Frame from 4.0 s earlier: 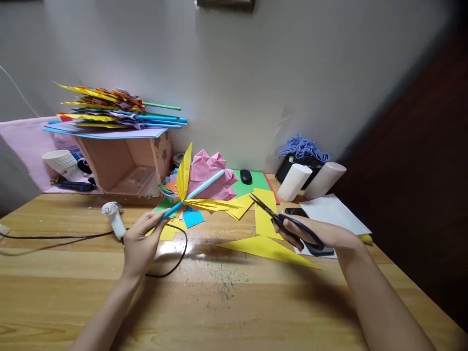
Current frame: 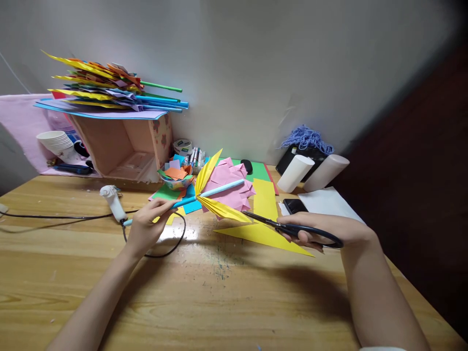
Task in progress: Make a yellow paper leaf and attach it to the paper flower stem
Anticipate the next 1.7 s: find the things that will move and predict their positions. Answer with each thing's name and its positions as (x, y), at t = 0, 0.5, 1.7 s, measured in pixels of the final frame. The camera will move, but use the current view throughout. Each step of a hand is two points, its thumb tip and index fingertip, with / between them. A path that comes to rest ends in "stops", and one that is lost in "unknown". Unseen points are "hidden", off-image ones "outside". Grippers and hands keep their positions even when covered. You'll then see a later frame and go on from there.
paper flower with blue stem and yellow leaves: (214, 191) (213, 190) (186, 163)
black scissors: (291, 229) (291, 228) (279, 212)
left hand: (174, 211)/(180, 202) (174, 211)/(180, 202) (174, 204)/(178, 213)
right hand: (295, 237)/(287, 241) (300, 234)/(288, 241) (263, 204)/(273, 209)

